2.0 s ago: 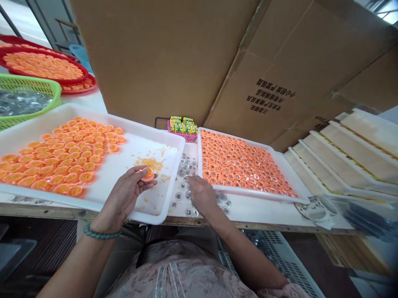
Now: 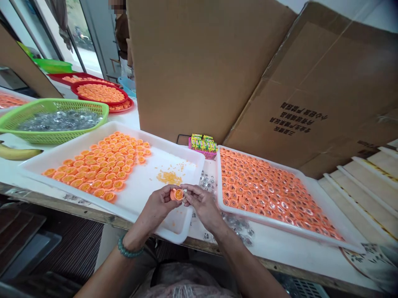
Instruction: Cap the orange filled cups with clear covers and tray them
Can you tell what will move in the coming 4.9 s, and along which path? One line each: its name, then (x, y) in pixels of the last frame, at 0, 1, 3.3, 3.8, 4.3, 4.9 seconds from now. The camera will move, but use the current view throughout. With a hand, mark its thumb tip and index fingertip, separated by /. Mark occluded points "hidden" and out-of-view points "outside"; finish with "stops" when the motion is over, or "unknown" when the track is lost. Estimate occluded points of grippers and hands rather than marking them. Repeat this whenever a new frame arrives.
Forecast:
orange filled cup: (178, 195) (179, 196) (257, 168) hidden hidden hidden
clear round cover: (182, 192) (180, 195) (258, 167) hidden hidden hidden
right hand: (185, 194)/(182, 188) (186, 194)/(184, 190) (260, 165)/(257, 167) unknown

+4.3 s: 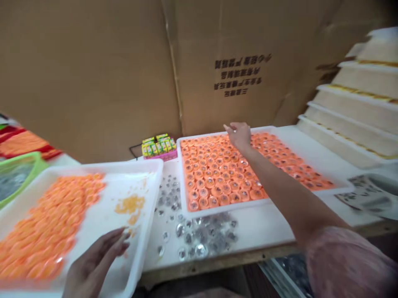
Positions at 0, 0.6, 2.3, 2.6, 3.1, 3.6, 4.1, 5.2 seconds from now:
orange filled cup: hidden hidden hidden hidden (23, 288) (41, 281) (48, 276) (75, 254)
left hand: (119, 243)/(123, 233) (106, 247)/(115, 239) (23, 260)/(25, 252) outside/(12, 253) outside/(16, 254) outside/(7, 258) (71, 254)/(86, 239) (88, 236)/(97, 233)
right hand: (227, 124)/(231, 128) (157, 257)/(155, 253) (116, 256)/(117, 247) (58, 264)/(49, 267) (51, 276)/(48, 279) (68, 264)/(69, 264) (78, 262)/(82, 257) (130, 216)/(133, 217)

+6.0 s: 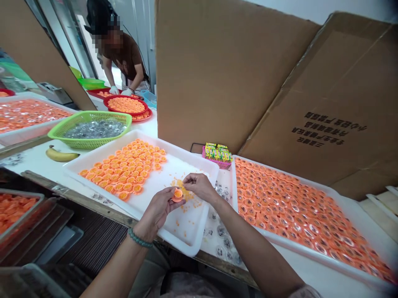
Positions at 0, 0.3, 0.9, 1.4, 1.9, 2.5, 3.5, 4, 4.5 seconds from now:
clear round cover: hidden hidden hidden hidden hidden (196, 200) (191, 197) (190, 198) (182, 195)
right hand: (184, 186)/(182, 185) (181, 191)/(179, 191) (185, 190)/(177, 189) (215, 235)/(212, 238) (219, 226)/(211, 228) (198, 201)/(195, 190) (193, 200)/(191, 193) (192, 199)/(193, 196) (181, 193)/(181, 190)

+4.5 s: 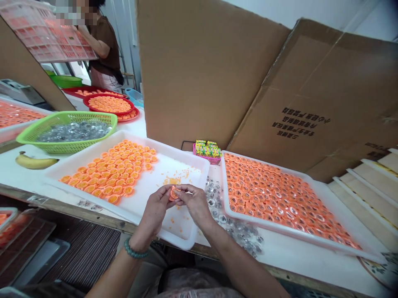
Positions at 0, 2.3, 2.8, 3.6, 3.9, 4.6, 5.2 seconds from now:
orange filled cup: (174, 194) (286, 167) hidden hidden hidden hidden hidden
clear round cover: (175, 192) (287, 165) hidden hidden hidden hidden hidden
orange filled cup: (148, 166) (148, 166) (148, 166) (148, 166) (146, 167) (176, 189) (178, 193)
right hand: (174, 190)/(173, 187) (290, 166)/(285, 168) unknown

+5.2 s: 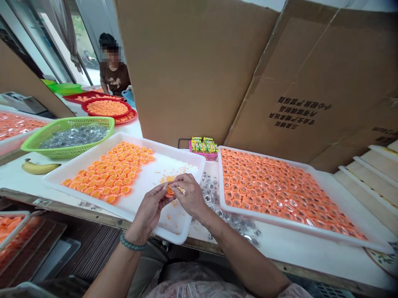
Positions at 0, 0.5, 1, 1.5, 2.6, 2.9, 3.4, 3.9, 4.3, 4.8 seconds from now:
clear round cover: hidden hidden hidden hidden hidden hidden hidden (199, 212) (198, 203) (177, 193)
small thin pick: (180, 190) (176, 185) (178, 184) hidden hidden (164, 181) (172, 179) hidden hidden hidden
left hand: (170, 187)/(172, 185) (167, 187)/(168, 184) (166, 185)/(169, 187) (170, 187)/(175, 187) (172, 188)/(177, 190) (165, 184)/(174, 189) (173, 189)/(172, 181) (175, 189)/(175, 188) (177, 190)/(176, 190) (177, 192)/(179, 190)
right hand: (173, 188)/(168, 189) (174, 187)/(167, 187) (175, 183)/(172, 183) (208, 217)/(201, 209) (209, 221)/(203, 222) (206, 216)/(202, 212) (212, 223)/(204, 221) (202, 215)/(197, 212) (200, 204)/(199, 199) (182, 195)/(182, 190)

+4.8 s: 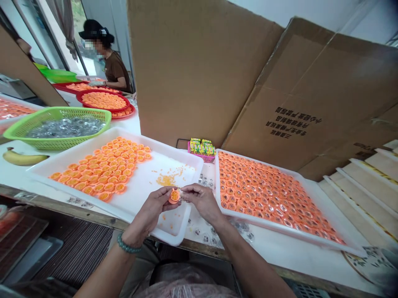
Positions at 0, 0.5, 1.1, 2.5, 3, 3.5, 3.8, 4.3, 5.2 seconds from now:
orange filled cup: (175, 197) (174, 198) (173, 194) (289, 170) hidden hidden hidden hidden hidden
clear round cover: (176, 194) (175, 196) (173, 191) (290, 169) hidden hidden hidden hidden hidden
orange filled cup: (148, 156) (148, 156) (148, 156) (148, 156) (148, 156) (148, 156) (148, 156) (147, 156) (175, 193)
small thin pick: hidden hidden (174, 182) hidden hidden hidden (186, 199) (177, 195) hidden
left hand: (177, 192)/(178, 191) (177, 192)/(180, 190) (178, 198)/(177, 182) unknown
right hand: (182, 195)/(181, 190) (175, 191)/(174, 190) (176, 191)/(177, 189) (290, 167)/(287, 171) unknown

